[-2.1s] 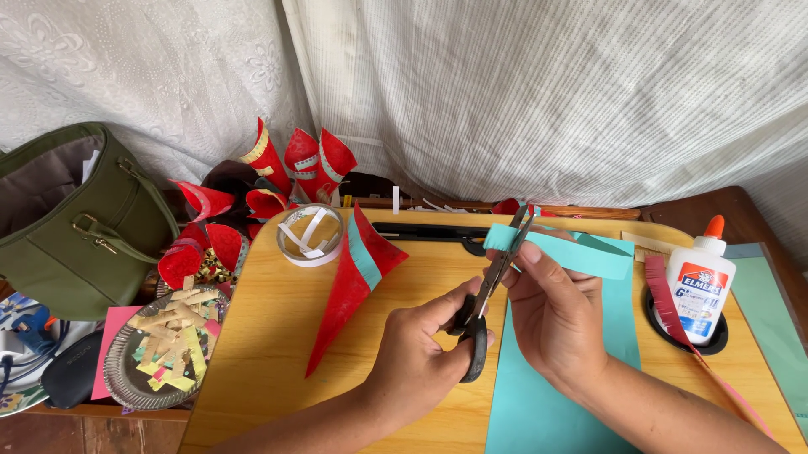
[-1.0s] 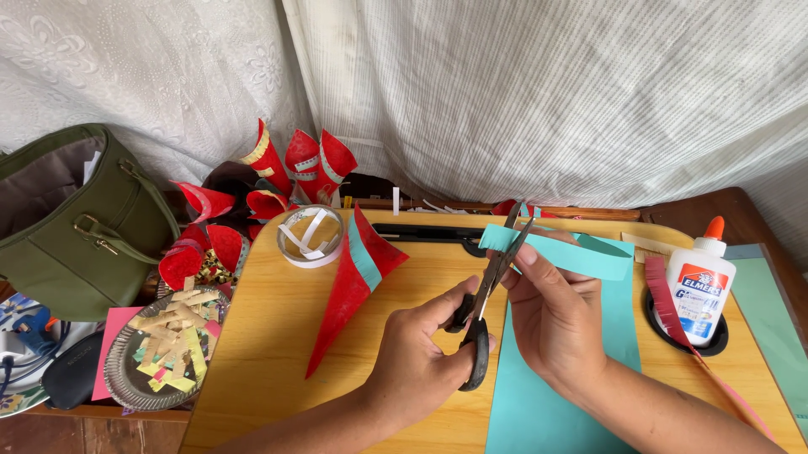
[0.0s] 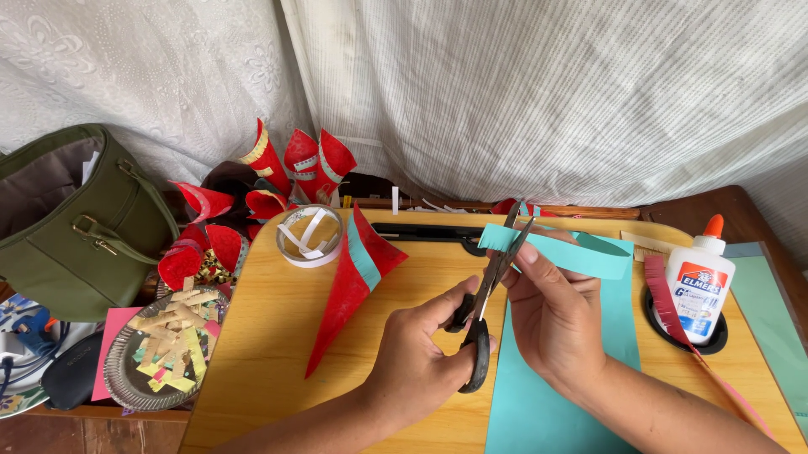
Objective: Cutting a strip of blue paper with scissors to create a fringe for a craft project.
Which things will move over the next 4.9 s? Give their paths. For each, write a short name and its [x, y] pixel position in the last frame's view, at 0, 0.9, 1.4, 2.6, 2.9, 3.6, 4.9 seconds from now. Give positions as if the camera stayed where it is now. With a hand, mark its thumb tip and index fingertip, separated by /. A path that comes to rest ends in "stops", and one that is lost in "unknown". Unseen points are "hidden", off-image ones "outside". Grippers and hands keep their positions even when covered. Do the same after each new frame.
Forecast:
left hand: [492, 340]/[481, 279] [491, 336]/[488, 280] [492, 337]/[490, 282] [493, 337]/[492, 281] [494, 338]/[494, 294] [491, 336]/[492, 287] [495, 340]/[492, 286]
right hand: [523, 251]/[524, 239] [524, 251]/[523, 238] [524, 250]/[527, 245] [524, 251]/[530, 249] [523, 252]/[538, 248] [522, 251]/[524, 245] [520, 252]/[526, 245]

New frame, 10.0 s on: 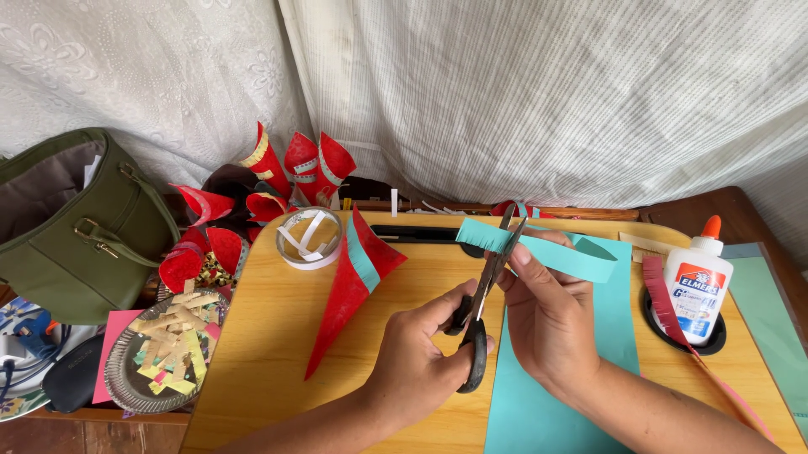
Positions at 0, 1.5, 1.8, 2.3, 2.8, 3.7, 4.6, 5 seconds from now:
left hand: [489, 339]/[490, 294] [492, 340]/[494, 291] [490, 338]/[491, 308] [491, 339]/[493, 312] [490, 338]/[492, 312] [491, 338]/[493, 315] stops

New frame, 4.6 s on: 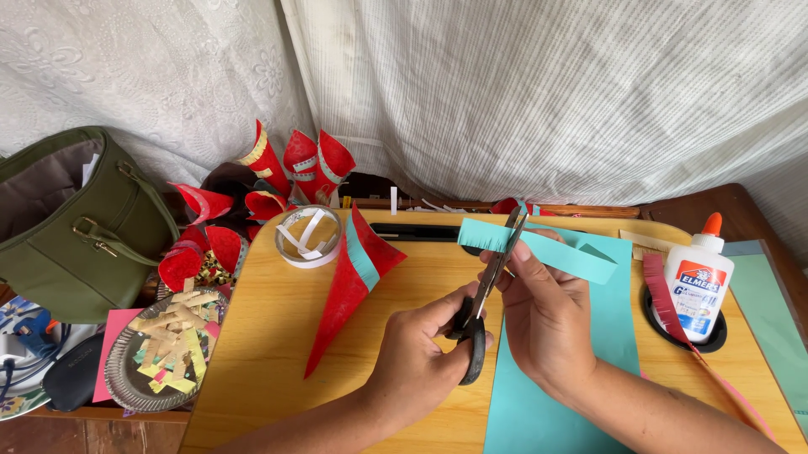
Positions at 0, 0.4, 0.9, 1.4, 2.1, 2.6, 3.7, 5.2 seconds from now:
left hand: [491, 335]/[488, 317] [490, 337]/[489, 318] [491, 337]/[493, 300] [490, 341]/[489, 292] [491, 339]/[493, 285] [489, 339]/[492, 289] [489, 337]/[490, 308] [489, 341]/[493, 299]
right hand: [518, 250]/[508, 248] [517, 251]/[518, 251] [517, 251]/[520, 248] [515, 249]/[518, 247] [517, 250]/[526, 247] [519, 252]/[519, 245] [514, 253]/[510, 243] [517, 253]/[505, 259]

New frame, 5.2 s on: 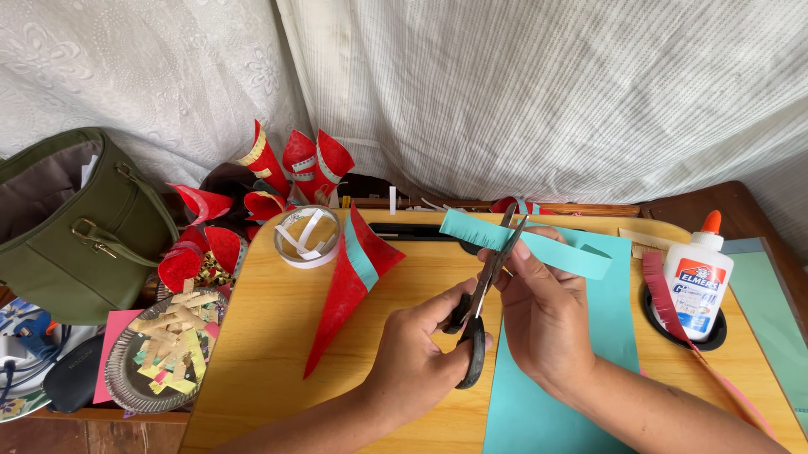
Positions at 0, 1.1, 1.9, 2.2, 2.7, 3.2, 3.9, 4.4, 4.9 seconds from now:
left hand: [490, 336]/[493, 294] [488, 335]/[493, 304] [491, 336]/[496, 290] [488, 337]/[492, 304] [491, 340]/[495, 285] [490, 338]/[493, 287] [490, 335]/[491, 312] stops
right hand: [517, 248]/[505, 255] [515, 251]/[507, 253] [516, 251]/[501, 264] [515, 251]/[506, 257] [514, 253]/[517, 249] [511, 252]/[509, 248] [515, 250]/[520, 241] [516, 249]/[524, 247] [514, 251]/[508, 264]

